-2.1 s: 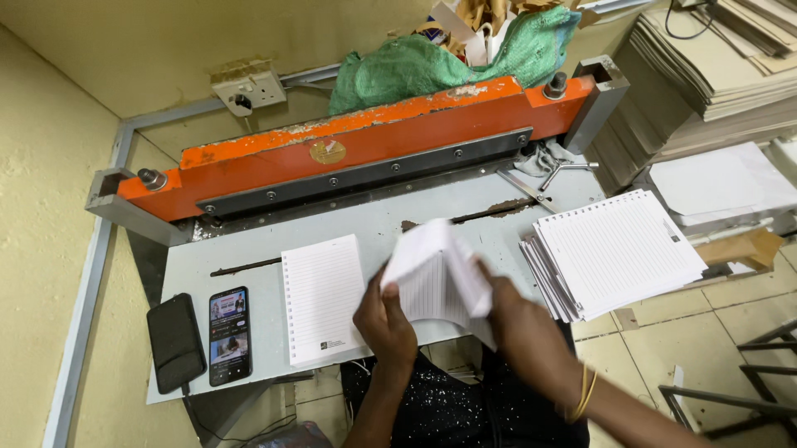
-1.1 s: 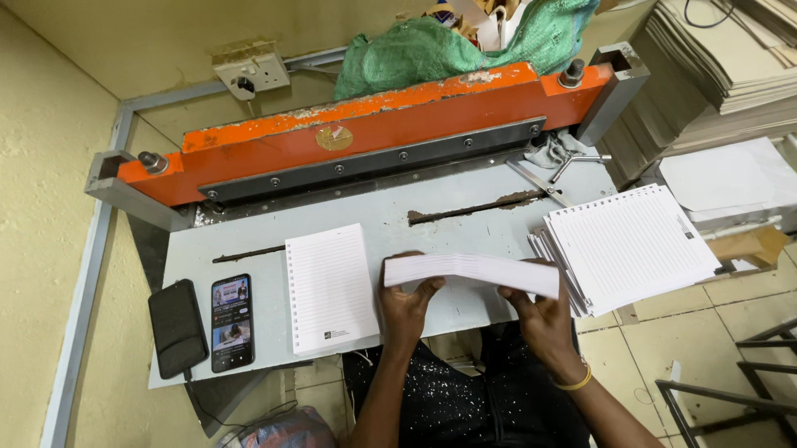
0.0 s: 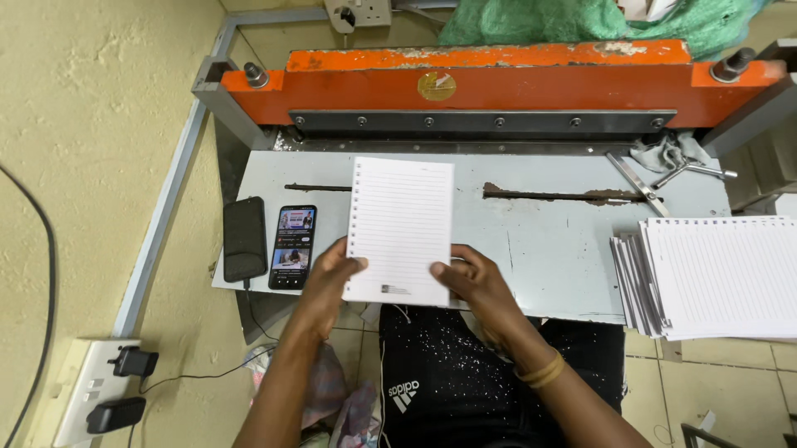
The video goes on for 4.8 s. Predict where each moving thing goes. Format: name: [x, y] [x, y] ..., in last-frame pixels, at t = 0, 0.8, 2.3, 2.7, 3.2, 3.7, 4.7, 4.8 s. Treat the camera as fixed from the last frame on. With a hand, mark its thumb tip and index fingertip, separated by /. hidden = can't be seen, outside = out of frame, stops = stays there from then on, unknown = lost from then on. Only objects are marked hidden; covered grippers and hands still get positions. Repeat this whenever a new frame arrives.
punched lined paper stack: [722, 276] [731, 265] [565, 247] [567, 248] [538, 245] [516, 260] [551, 247] [553, 245]
left hand: [366, 261]/[371, 240] [364, 259]/[368, 242] [540, 270]/[515, 209] [540, 267]/[509, 201] [512, 207]/[501, 184] [485, 203]/[491, 193] [520, 261]/[492, 216] [520, 262]/[491, 217]
right hand: [432, 269]/[432, 259] [664, 334]/[692, 286] [577, 282]/[614, 226] [587, 278]/[628, 214] [604, 306]/[567, 254] [561, 314]/[525, 266] [575, 282]/[604, 253] [572, 288]/[595, 268]

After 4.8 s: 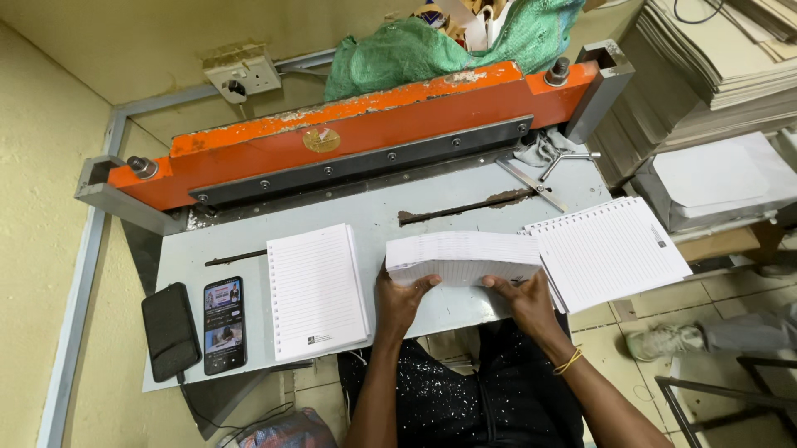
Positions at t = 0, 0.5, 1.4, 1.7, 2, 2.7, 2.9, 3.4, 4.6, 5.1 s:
punched lined paper stack: [462, 259] [458, 313] [311, 288] stops
punched lined paper stack: [609, 253] [609, 253] [609, 253] [609, 253] [582, 243] [495, 274] [481, 272] [482, 255] [490, 275] [485, 254]
left hand: [442, 281]/[407, 245] [456, 353]/[451, 330] [289, 320]/[289, 298] [287, 322]/[282, 301] [263, 319]/[262, 319] [456, 276]/[445, 265] [443, 280]/[432, 253] [453, 282]/[411, 224] [429, 281]/[435, 260] [459, 283]/[414, 221]
right hand: [485, 295]/[499, 271] [500, 352]/[489, 333] [350, 294]/[356, 307] [524, 329]/[544, 256] [574, 299]/[558, 266] [458, 347]/[463, 291] [526, 260]/[562, 207] [513, 280]/[536, 201] [508, 258]/[519, 239] [522, 283]/[551, 211]

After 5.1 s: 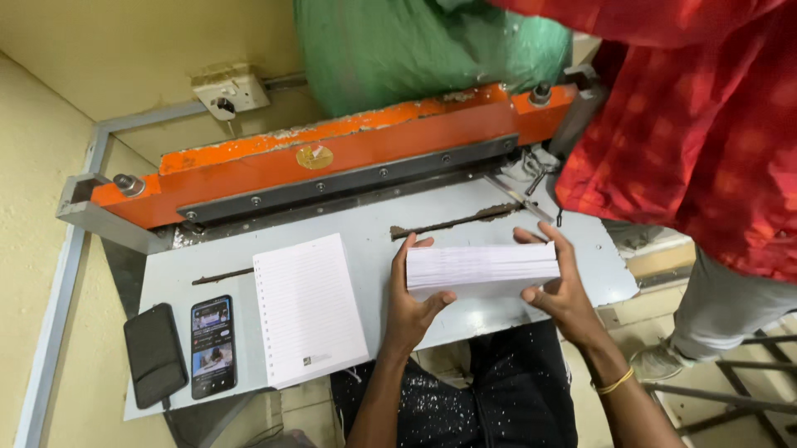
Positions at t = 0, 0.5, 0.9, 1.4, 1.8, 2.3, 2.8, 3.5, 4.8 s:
punched lined paper stack: [482, 268] [476, 278] [480, 272] [479, 274] [496, 288] [474, 336] [484, 296] [326, 306] [293, 355]
left hand: [457, 296]/[410, 235] [459, 296]/[415, 239] [454, 290]/[426, 249] [455, 287]/[429, 260] [461, 288]/[433, 260] [460, 349]/[454, 337] [450, 324]/[436, 288] [328, 315]/[301, 288] [274, 400]/[292, 364]
right hand: [518, 295]/[542, 224] [474, 312]/[483, 239] [508, 291]/[514, 248] [500, 297]/[517, 274] [519, 303]/[538, 287] [548, 387]/[505, 352] [494, 320]/[496, 298] [362, 344]/[362, 283] [396, 310]/[379, 299]

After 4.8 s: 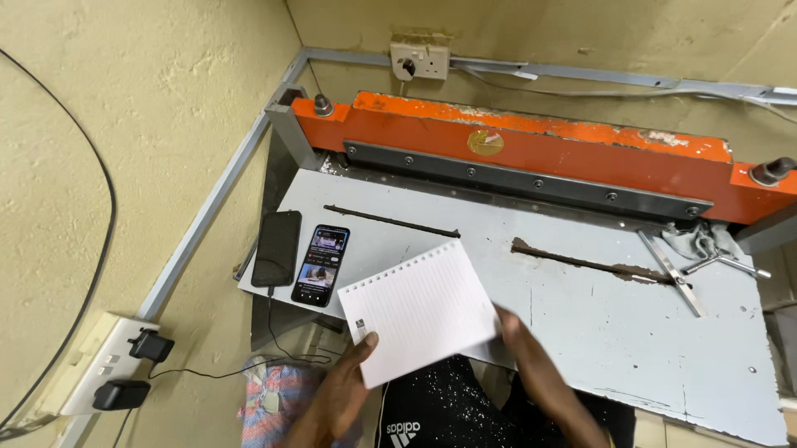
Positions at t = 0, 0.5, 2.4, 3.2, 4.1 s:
punched lined paper stack: [418, 311] [448, 379] [660, 427] hidden hidden
left hand: [371, 339]/[384, 316] [400, 394]/[397, 356] [591, 416]/[619, 375] [690, 440]/[753, 424] [657, 426]/[737, 413]
right hand: [514, 320]/[485, 301] [494, 396]/[500, 364] outside unknown

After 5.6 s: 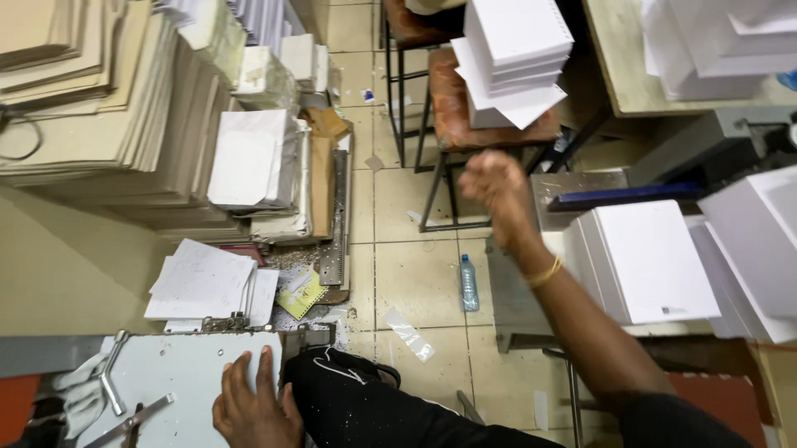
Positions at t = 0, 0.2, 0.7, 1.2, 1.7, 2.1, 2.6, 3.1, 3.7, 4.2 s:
thick unpunched lined paper stack: [645, 263] [645, 263] [645, 263] [642, 255] [650, 251] [514, 373] outside outside outside outside
left hand: [292, 389]/[265, 351] [290, 384]/[261, 352] [592, 298]/[550, 296] [642, 299]/[580, 289] [644, 277]/[583, 274] [504, 447]/[464, 399] outside outside outside outside
right hand: [487, 160]/[480, 158] [494, 321]/[482, 329] [751, 307]/[709, 298] [721, 297]/[706, 292] [716, 292]/[707, 297] [604, 368]/[565, 350] outside outside outside outside

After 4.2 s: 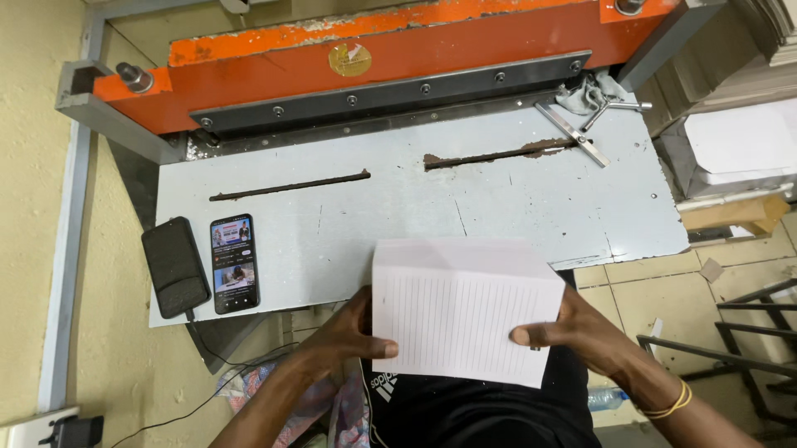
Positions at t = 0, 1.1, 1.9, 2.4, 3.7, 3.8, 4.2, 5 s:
thick unpunched lined paper stack: [463, 316] [429, 271] [374, 304] [388, 270] [331, 163] [316, 155] [307, 153] [302, 153]
left hand: [397, 347]/[393, 275] [419, 390]/[442, 333] [312, 340]/[329, 322] [315, 310]/[301, 237] [286, 174]/[294, 175] [274, 156]/[283, 167] [270, 153]/[276, 168] [258, 158]/[224, 156]
right hand: [514, 335]/[513, 258] [436, 321]/[436, 289] [481, 267]/[430, 287] [428, 316]/[439, 232] [351, 167]/[375, 163] [336, 150]/[363, 160] [324, 154]/[362, 171] [347, 155]/[373, 178]

